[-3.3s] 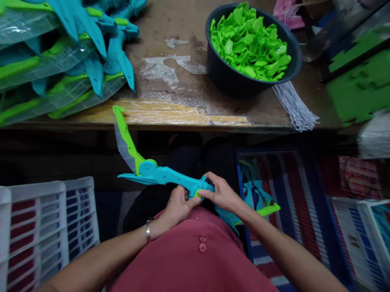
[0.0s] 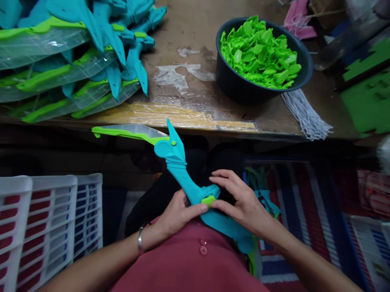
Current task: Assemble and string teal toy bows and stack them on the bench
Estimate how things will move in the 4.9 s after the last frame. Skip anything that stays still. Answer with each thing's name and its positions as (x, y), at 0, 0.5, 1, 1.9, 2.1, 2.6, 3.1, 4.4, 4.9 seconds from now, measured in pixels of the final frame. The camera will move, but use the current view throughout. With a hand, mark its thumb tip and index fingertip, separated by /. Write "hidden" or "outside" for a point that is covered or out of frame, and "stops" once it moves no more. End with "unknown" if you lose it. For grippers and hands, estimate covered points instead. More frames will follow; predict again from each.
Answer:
teal toy bow with green limbs: (204, 197) (208, 202) (208, 197) (202, 191) (201, 193) (204, 195) (208, 193) (197, 193) (197, 194)
green plastic cap: hidden hidden hidden (203, 192) (201, 195) (204, 198) (207, 197) (195, 199) (194, 199)
white bow string: hidden hidden hidden hidden (306, 125) (226, 149) (227, 200) (331, 221) (309, 205)
left hand: (210, 206)/(209, 198) (211, 211)/(207, 211) (213, 213)/(213, 199) (201, 184)/(206, 190) (201, 200)/(202, 204) (208, 169)/(212, 171) unknown
right hand: (211, 201)/(208, 182) (210, 204)/(210, 198) (212, 199)/(216, 196) (302, 120)/(301, 120) (310, 117)/(306, 119) (223, 199)/(221, 207) (262, 158)/(254, 156) (321, 214)/(311, 208) (311, 205)/(302, 206)

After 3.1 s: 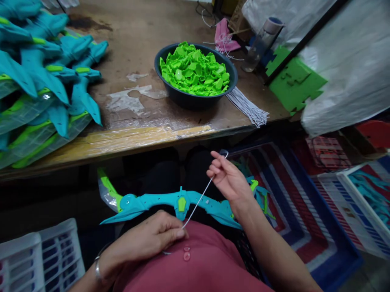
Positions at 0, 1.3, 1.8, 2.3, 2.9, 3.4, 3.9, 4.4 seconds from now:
teal toy bow with green limbs: (182, 200) (177, 203) (177, 204) (178, 203) (181, 202) (179, 205) (191, 206) (140, 238)
green plastic cap: (182, 204) (177, 210) (176, 209) (175, 208) (178, 208) (178, 210) (192, 213) hidden
white bow string: (199, 200) (286, 188) (269, 181) (269, 180) (254, 174) (234, 170) (203, 165) (114, 230)
right hand: (218, 154)/(213, 154) (278, 185)/(272, 183) (270, 180)/(265, 183) (270, 179)/(265, 182) (255, 175)/(256, 177) unknown

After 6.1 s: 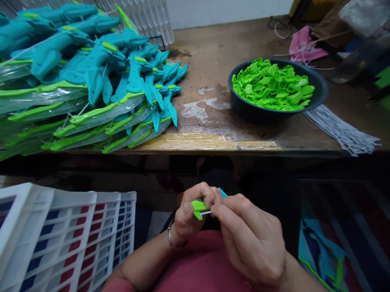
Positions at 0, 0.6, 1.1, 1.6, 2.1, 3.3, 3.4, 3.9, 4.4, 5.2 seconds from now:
teal toy bow with green limbs: (222, 194) (222, 193) (221, 194) (243, 225) (271, 263) (264, 265) (263, 262) (266, 260) (254, 258) (273, 260)
white bow string: (206, 213) (206, 212) (195, 214) (310, 237) (243, 186) (305, 239) (303, 238) (302, 232) (297, 237) (318, 246)
right hand: (223, 216)/(209, 207) (223, 216)/(210, 208) (217, 215)/(202, 208) (221, 191)/(213, 180) (276, 176)/(268, 179) (227, 193)/(228, 196) (226, 191)/(230, 200) (224, 192)/(226, 201) (232, 196)/(226, 199) (229, 187)/(234, 195)

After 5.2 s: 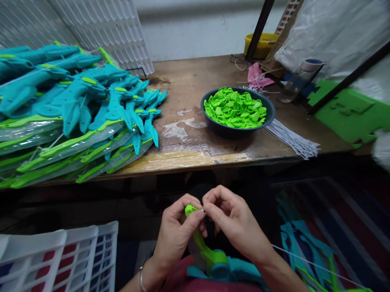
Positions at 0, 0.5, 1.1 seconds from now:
teal toy bow with green limbs: (247, 272) (248, 273) (235, 275)
white bow string: (277, 248) (278, 248) (263, 236)
right hand: (203, 203)/(208, 211) (203, 202)/(206, 207) (204, 210)/(199, 215)

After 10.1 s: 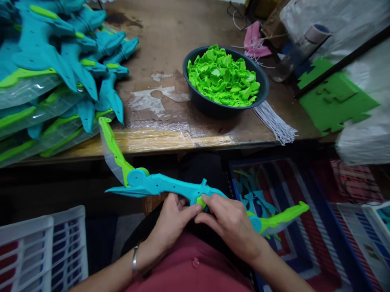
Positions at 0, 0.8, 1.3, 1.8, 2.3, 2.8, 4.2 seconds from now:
teal toy bow with green limbs: (200, 195) (203, 187) (205, 194) (207, 223) (199, 197) (199, 197) (205, 192)
green plastic cap: (201, 202) (202, 194) (204, 200) (213, 224) hidden hidden hidden
green plastic cap: hidden hidden hidden hidden hidden (226, 124) (208, 195)
left hand: (204, 204)/(194, 192) (204, 198)/(194, 191) (207, 205)/(198, 190) (202, 230)/(205, 209) (193, 190)/(195, 193) (198, 201)/(194, 194) (209, 194)/(200, 191)
right hand: (198, 211)/(200, 204) (204, 187)/(209, 179) (207, 198)/(209, 181) (224, 176)/(219, 176) (244, 93)/(245, 93) (228, 118)/(228, 117) (210, 189)/(211, 182)

